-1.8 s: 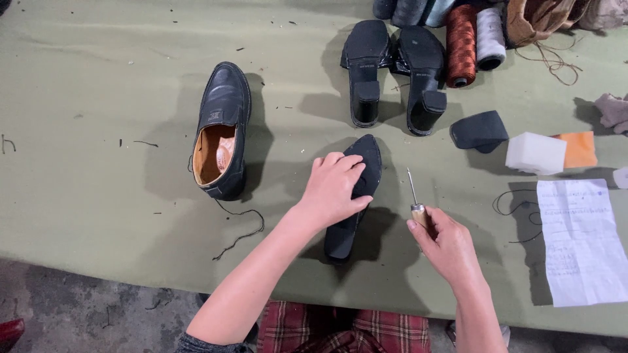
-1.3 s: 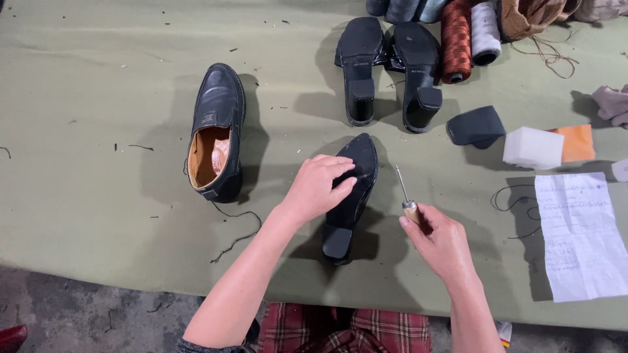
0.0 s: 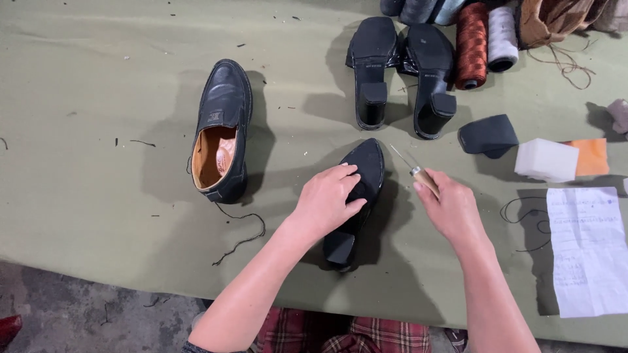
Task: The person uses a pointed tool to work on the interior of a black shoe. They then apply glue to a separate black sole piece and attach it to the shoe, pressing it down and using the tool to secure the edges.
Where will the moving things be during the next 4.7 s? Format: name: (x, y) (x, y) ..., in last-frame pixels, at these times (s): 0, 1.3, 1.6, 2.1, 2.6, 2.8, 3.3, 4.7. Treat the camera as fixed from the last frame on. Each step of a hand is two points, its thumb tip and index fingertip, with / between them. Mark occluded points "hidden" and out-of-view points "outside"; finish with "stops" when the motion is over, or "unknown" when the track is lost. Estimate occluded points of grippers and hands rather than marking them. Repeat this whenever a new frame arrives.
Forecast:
awl with wooden handle: (415, 171) (407, 164) (407, 162) (407, 167) (403, 187) (402, 195) (394, 212) (394, 223)
right hand: (419, 187)/(425, 172) (414, 175)/(402, 161) (412, 169)/(400, 156) (411, 176)/(400, 166) (408, 198)/(400, 182) (408, 207)/(398, 190) (400, 225)/(394, 206) (398, 234)/(392, 213)

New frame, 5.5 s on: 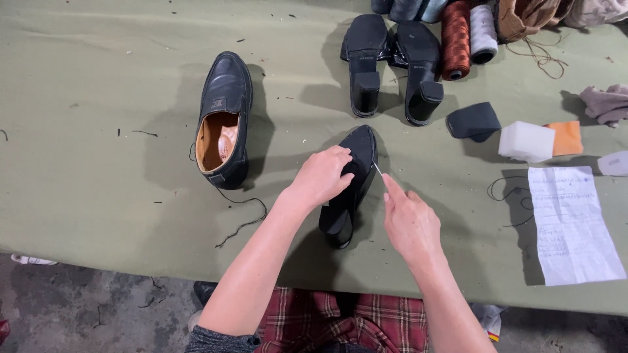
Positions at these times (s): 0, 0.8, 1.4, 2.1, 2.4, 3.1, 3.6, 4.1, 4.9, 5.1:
awl with wooden handle: (388, 183) (395, 185) (390, 156) (392, 163) (389, 154) (394, 192) (400, 197) (395, 203) (387, 200) (380, 198)
left hand: (348, 177)/(348, 161) (349, 177)/(348, 160) (348, 178)/(349, 161) (348, 178)/(349, 161) (348, 178)/(348, 161) (344, 170)/(350, 158) (318, 191)/(316, 170) (350, 246)/(326, 209) (353, 248)/(338, 221) (361, 250)/(343, 225)
right hand: (392, 197)/(388, 178) (399, 196)/(393, 179) (392, 167)/(388, 153) (394, 174)/(389, 159) (390, 165)/(385, 151) (402, 206)/(391, 186) (404, 211)/(395, 191) (399, 216)/(390, 197) (390, 211)/(380, 191) (383, 209)/(374, 190)

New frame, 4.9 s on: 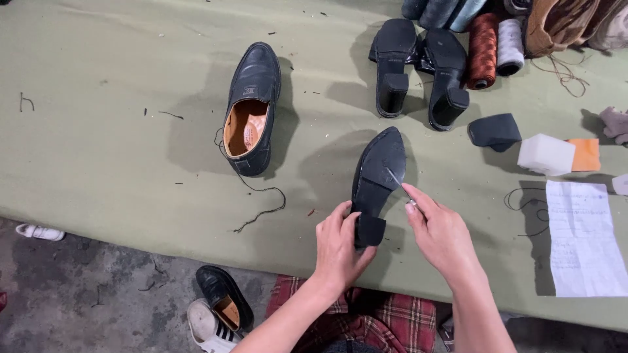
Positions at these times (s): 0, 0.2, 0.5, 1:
awl with wooden handle: (409, 197) (401, 195) (397, 181) (417, 155)
left hand: (370, 242)/(358, 214) (377, 245)/(363, 218) (386, 248)/(367, 229) (357, 227)/(342, 198)
right hand: (412, 208)/(402, 188) (404, 205)/(395, 187) (401, 187)/(390, 175) (424, 163)/(410, 148)

